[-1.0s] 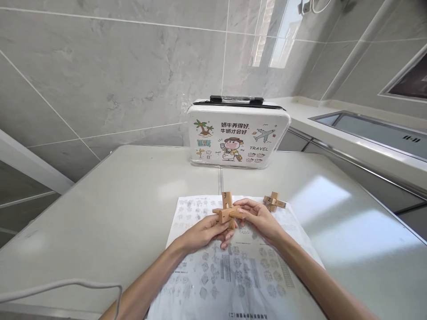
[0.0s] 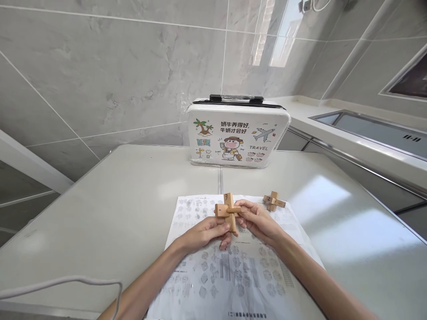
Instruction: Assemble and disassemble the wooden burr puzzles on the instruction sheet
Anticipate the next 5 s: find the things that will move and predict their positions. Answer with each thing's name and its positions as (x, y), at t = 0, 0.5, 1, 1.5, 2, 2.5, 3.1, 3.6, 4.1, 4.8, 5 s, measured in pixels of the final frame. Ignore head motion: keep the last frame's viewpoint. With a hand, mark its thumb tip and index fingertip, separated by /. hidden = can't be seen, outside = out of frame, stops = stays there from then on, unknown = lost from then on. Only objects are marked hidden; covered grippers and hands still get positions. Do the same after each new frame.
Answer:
brown flat-plank wooden burr puzzle: (229, 211) (229, 205) (248, 189) (254, 191) (257, 189) stops
left hand: (232, 225)/(236, 239) (225, 216)/(227, 232) (225, 213)/(220, 222) (228, 216)/(222, 221) (228, 215)/(222, 221) (227, 214)/(221, 219) (223, 211)/(220, 218) (217, 206)/(213, 215) stops
right hand: (238, 210)/(235, 209) (236, 211)/(234, 217) (248, 196)/(249, 195) (252, 196)/(250, 188) (254, 194)/(253, 186) (255, 192)/(254, 187) (231, 207)/(231, 211) stops

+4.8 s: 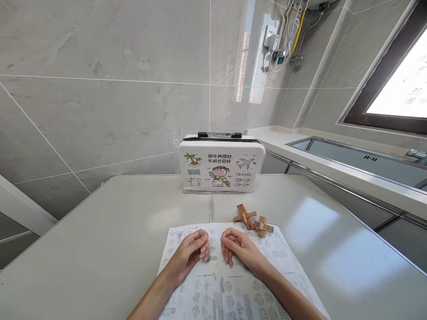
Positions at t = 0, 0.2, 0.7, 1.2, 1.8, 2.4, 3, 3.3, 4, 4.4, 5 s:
right hand: (221, 238)/(223, 244) (221, 237)/(223, 243) (220, 237)/(223, 244) (221, 237)/(223, 244) (221, 237)/(223, 244) (221, 237)/(224, 244) (225, 232)/(225, 242) (240, 219)/(240, 239) (257, 217)/(262, 237) (257, 217)/(261, 234) (253, 218)/(254, 236)

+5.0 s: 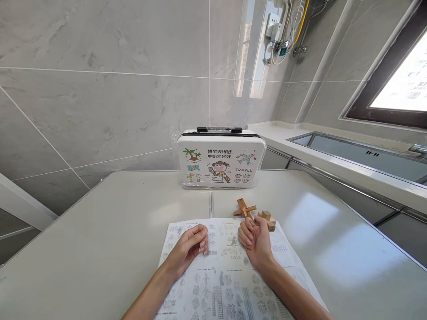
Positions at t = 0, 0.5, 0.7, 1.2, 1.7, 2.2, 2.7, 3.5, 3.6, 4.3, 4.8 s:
light chunky wooden burr puzzle: (267, 221) (238, 235) (233, 237) (226, 247) (217, 237) (215, 238) (214, 238) (216, 233) (215, 233) (205, 227) (207, 232)
left hand: (207, 231)/(204, 240) (213, 237)/(213, 241) (218, 247)/(222, 231) (220, 258)/(224, 227) (216, 250)/(211, 216) (215, 248)/(211, 218) (217, 249)/(209, 219) (219, 244)/(206, 218) (218, 243)/(206, 218) (201, 222)/(201, 219) (206, 227)/(206, 225)
right hand: (252, 214)/(253, 231) (224, 247)/(235, 263) (221, 253)/(235, 266) (215, 263)/(208, 262) (230, 230)/(224, 256) (220, 246)/(219, 257) (216, 247)/(219, 255) (215, 245)/(218, 234) (217, 242)/(218, 231) (217, 238)/(220, 238) (219, 244)/(218, 243)

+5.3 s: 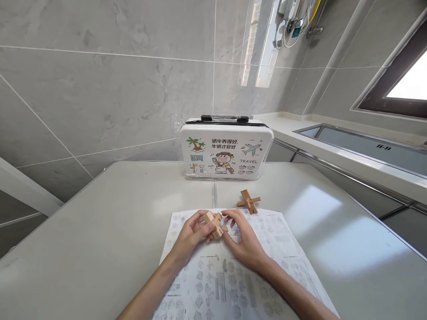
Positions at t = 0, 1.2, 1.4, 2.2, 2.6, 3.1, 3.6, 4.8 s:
light chunky wooden burr puzzle: (215, 224) (220, 221) (219, 223) (218, 228) (218, 228) (214, 229) (204, 226) (182, 215)
left hand: (215, 224)/(216, 220) (218, 225)/(217, 241) (215, 219)/(215, 233) (208, 226)/(208, 217) (208, 229)/(209, 218) (216, 231)/(214, 218) (212, 224)/(210, 216) (216, 233)/(223, 225)
right hand: (224, 230)/(220, 216) (227, 221)/(225, 220) (225, 223)/(224, 223) (230, 231)/(236, 234) (228, 231)/(232, 234) (227, 225)/(227, 237) (225, 226)/(222, 233) (226, 228)/(223, 233)

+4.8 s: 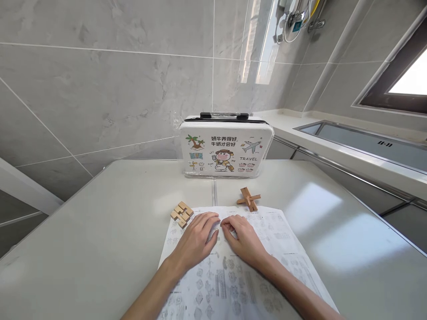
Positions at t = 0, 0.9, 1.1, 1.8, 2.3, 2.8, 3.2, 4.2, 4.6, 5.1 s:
brown flat-plank wooden burr puzzle: (248, 199) (249, 198) (238, 199) (221, 216) (221, 215) (221, 215) (223, 216) (226, 219) stops
right hand: (226, 226)/(223, 230) (245, 200)/(246, 205) (236, 205)/(237, 217) (224, 220)/(231, 237) (225, 218)/(233, 233) (225, 219)/(233, 233) (224, 232)/(224, 204) (226, 230)/(227, 209) (224, 237)/(226, 211) (224, 234)/(226, 209)

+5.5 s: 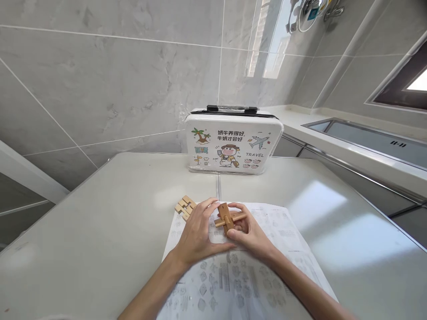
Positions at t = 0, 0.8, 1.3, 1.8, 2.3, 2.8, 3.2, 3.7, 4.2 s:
brown flat-plank wooden burr puzzle: (227, 219) (223, 223) (223, 223) (240, 203) (240, 203) (229, 220) (232, 224) (227, 224) (227, 223)
brown slotted wooden puzzle piece: hidden hidden hidden (218, 222) (218, 226) (208, 220) stops
left hand: (235, 242)/(222, 204) (228, 235)/(222, 206) (228, 237)/(219, 204) (224, 234)/(217, 204) (221, 236)/(220, 211) (227, 226)/(226, 211) (229, 231)/(235, 213) (225, 224)/(229, 217) (224, 222)/(229, 215)
right hand: (226, 231)/(228, 207) (232, 213)/(227, 217) (233, 212)/(230, 217) (251, 197)/(247, 203) (250, 196)/(245, 202) (240, 206)/(237, 216) stops

